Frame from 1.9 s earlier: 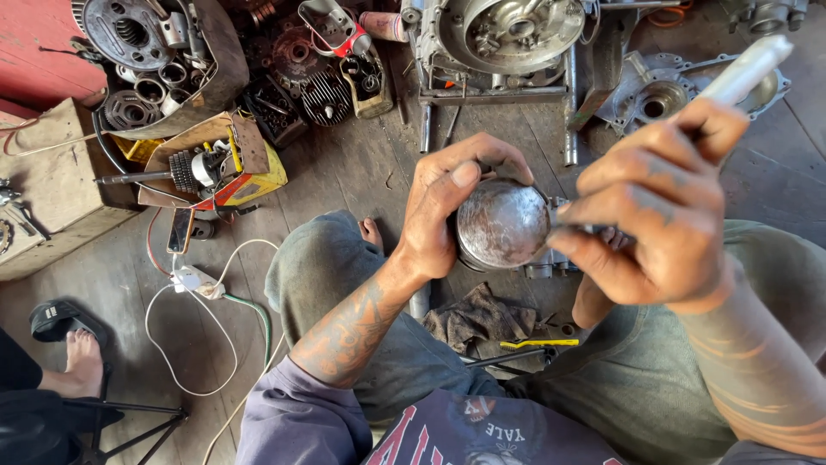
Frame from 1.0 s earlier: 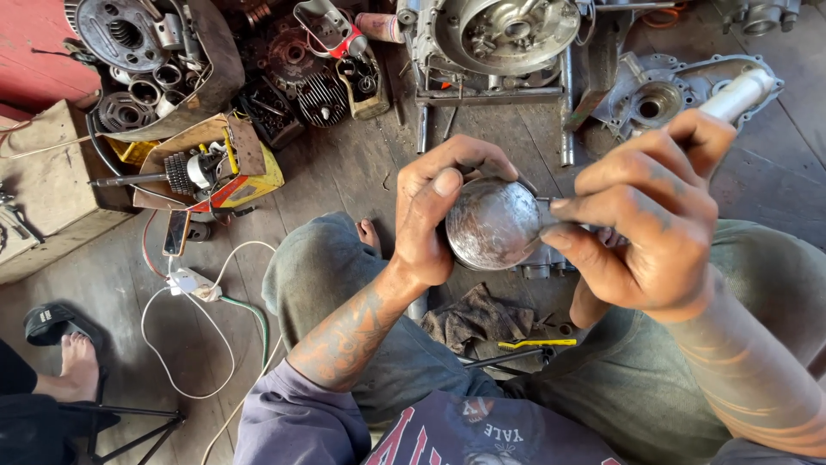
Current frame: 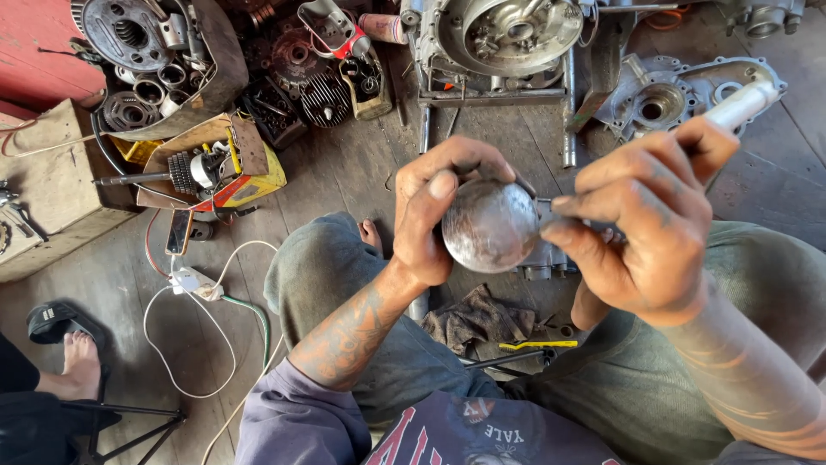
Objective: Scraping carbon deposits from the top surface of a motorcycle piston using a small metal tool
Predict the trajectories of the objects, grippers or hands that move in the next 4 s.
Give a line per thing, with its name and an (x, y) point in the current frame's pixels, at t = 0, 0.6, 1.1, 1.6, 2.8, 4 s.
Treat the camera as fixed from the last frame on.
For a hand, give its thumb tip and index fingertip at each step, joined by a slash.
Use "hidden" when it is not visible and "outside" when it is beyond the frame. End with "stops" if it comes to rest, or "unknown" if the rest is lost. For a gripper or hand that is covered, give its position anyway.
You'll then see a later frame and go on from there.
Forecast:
silver-handled metal scraper: (727, 116) (737, 116) (741, 110) (749, 108) (770, 114) (785, 105)
right hand: (551, 226)/(571, 215) (548, 243)/(570, 223) (550, 245)/(568, 227) (559, 241)/(572, 218) (561, 245)/(580, 219) (565, 249)/(586, 221)

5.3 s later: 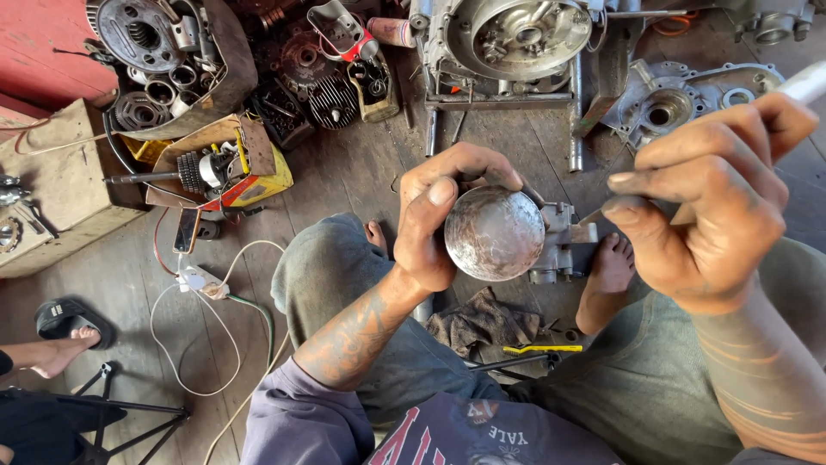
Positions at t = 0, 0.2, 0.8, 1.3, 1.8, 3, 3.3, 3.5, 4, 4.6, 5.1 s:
metal motorcycle piston: (494, 232) (497, 231) (503, 240) (505, 263) (497, 234) (497, 194) (502, 189) (511, 194) (524, 191) (517, 192) (524, 198)
silver-handled metal scraper: (798, 90) (740, 119) (755, 133) (758, 125) hidden (574, 148) (615, 208) (619, 212) (557, 226) (636, 226) (640, 229)
left hand: (450, 185)/(513, 186) (451, 197)/(513, 183) (457, 235)/(497, 196) (464, 235)/(517, 216) (448, 219)/(495, 177) (552, 251)/(501, 144) (551, 215)/(484, 146) (553, 223)/(495, 151) (550, 225)/(517, 143) (546, 232)/(512, 146) (553, 240)/(520, 151)
right hand: (619, 206)/(630, 188) (556, 226)/(581, 216) (553, 236)/(578, 225) (555, 258)/(564, 235) (747, 69)/(711, 94) (568, 195)/(565, 112) (611, 189)/(626, 179) (595, 209)/(599, 203) (567, 230)/(567, 227) (596, 204)/(591, 203) (597, 211)/(589, 211)

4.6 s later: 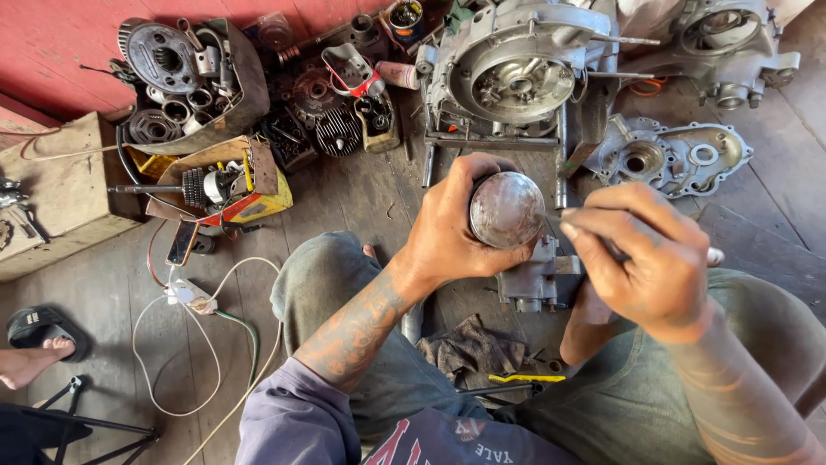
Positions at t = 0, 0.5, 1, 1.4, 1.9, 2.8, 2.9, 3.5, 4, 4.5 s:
metal motorcycle piston: (507, 209) (513, 215) (510, 215) (515, 222) (515, 229) (510, 187) (509, 187) (485, 178) (491, 170) (517, 205)
silver-handled metal scraper: (607, 239) (610, 241) (611, 243) (618, 247) (616, 237) (709, 160) (752, 154) (616, 178) (613, 182) (621, 190)
left hand: (532, 245)/(504, 169) (537, 252)/(511, 174) (537, 250)/(511, 174) (541, 260)/(517, 182) (533, 264)/(522, 190) (526, 216)/(534, 162) (519, 209)/(532, 167) (502, 204)/(497, 136) (491, 218)/(499, 129) (504, 246)/(538, 173)
right hand: (574, 219)/(570, 219) (574, 225)/(568, 226) (572, 232)/(569, 231) (561, 243)/(563, 245) (566, 248)/(557, 244) (769, 79)/(764, 74) (825, 74)/(820, 73) (618, 147)/(602, 153) (629, 175)/(585, 180) (616, 191)/(616, 201)

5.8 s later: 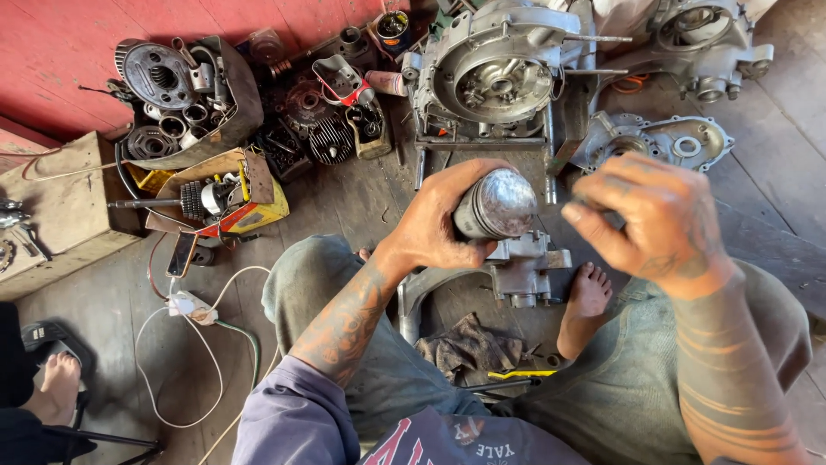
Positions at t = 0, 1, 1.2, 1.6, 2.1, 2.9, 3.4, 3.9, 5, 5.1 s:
metal motorcycle piston: (498, 204) (499, 214) (499, 215) (500, 217) (502, 222) (504, 235) (503, 244) stops
silver-handled metal scraper: (583, 201) (573, 215) (573, 217) (580, 208) (563, 221) (557, 232) (560, 235) (573, 225) (577, 205) (549, 246)
left hand: (487, 246)/(512, 172) (490, 258)/(515, 183) (495, 260)/(516, 183) (497, 261)/(516, 187) (507, 267)/(518, 192) (501, 283)/(521, 204) (496, 292)/(523, 213) (492, 284)/(525, 211) (491, 283)/(523, 210) (495, 295)/(525, 211)
right hand: (567, 204)/(581, 199) (559, 214)/(572, 213) (558, 221)/(569, 222) (566, 210)/(576, 207) (557, 223)/(571, 219) (557, 235)/(565, 226) (555, 234)/(568, 225) (563, 225)/(580, 227) (570, 203)/(586, 208) (549, 237)/(566, 232)

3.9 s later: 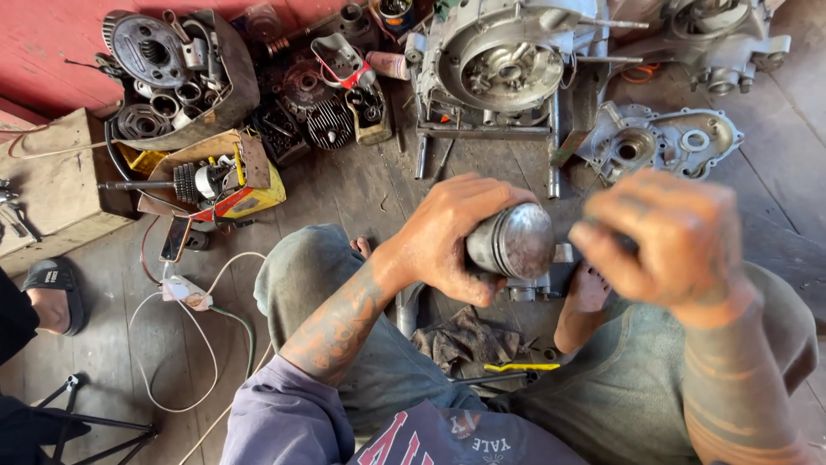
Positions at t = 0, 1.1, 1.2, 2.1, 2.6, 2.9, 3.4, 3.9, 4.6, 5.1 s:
metal motorcycle piston: (514, 242) (513, 242) (511, 246) (511, 244) (506, 241) (507, 241) (507, 233) (502, 228) (504, 243) (510, 245)
silver-handled metal scraper: (587, 227) (591, 205) (560, 248) (561, 246) (563, 241) (564, 242) (592, 218) (602, 198) (560, 248) (594, 212)
left hand: (500, 287)/(536, 210) (498, 286)/(534, 210) (503, 300)/(536, 210) (504, 312)/(532, 204) (498, 307)/(529, 194) (503, 309)/(531, 194) (506, 296)/(527, 187) (504, 289)/(519, 179) (503, 296)/(522, 196) (507, 292)/(519, 204)
right hand: (578, 228)/(593, 229) (585, 203)/(600, 208) (561, 240)/(579, 234) (555, 249)/(580, 239) (556, 244)/(581, 240) (554, 247)/(578, 237) (585, 221)/(596, 215) (595, 199)/(609, 194) (554, 253)/(573, 238) (586, 211)/(603, 209)

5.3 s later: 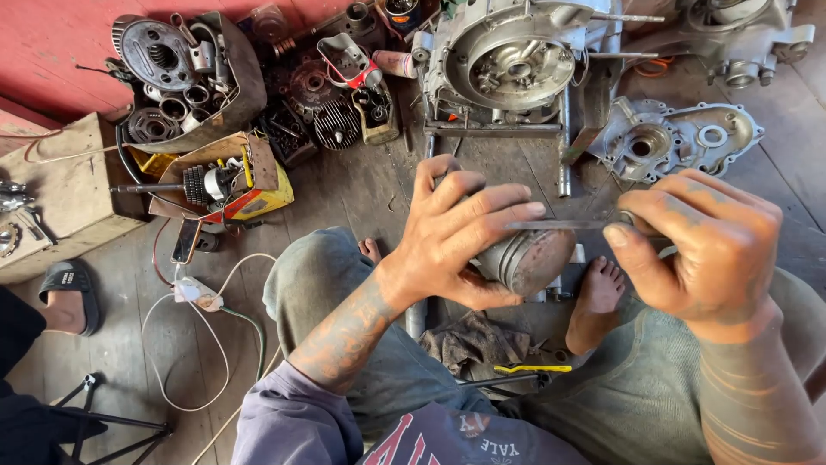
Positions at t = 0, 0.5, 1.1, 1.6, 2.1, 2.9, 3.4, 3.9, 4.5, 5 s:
metal motorcycle piston: (527, 254) (506, 220) (511, 206) (505, 197) (510, 211) (503, 205) (508, 220) (508, 221) (505, 219) (505, 239)
silver-handled metal scraper: (617, 221) (627, 190) (612, 189) (607, 191) (604, 203) (584, 220) (580, 226) (591, 226) (591, 222) (611, 211)
left hand: (527, 291)/(536, 211) (510, 246)/(498, 183) (506, 217)/(513, 166) (500, 212)/(503, 158) (509, 224)/(508, 170) (505, 223)/(499, 164) (504, 242)/(499, 178) (502, 246)/(500, 180) (502, 236)/(494, 179) (508, 254)/(496, 201)
right hand: (612, 221)/(625, 212) (616, 188)/(619, 199) (603, 190)/(605, 200) (600, 191)/(604, 190) (594, 200)/(598, 203) (573, 218)/(586, 219) (578, 226)/(596, 217) (577, 228)/(594, 223) (581, 225)/(592, 219) (606, 216)/(616, 207)

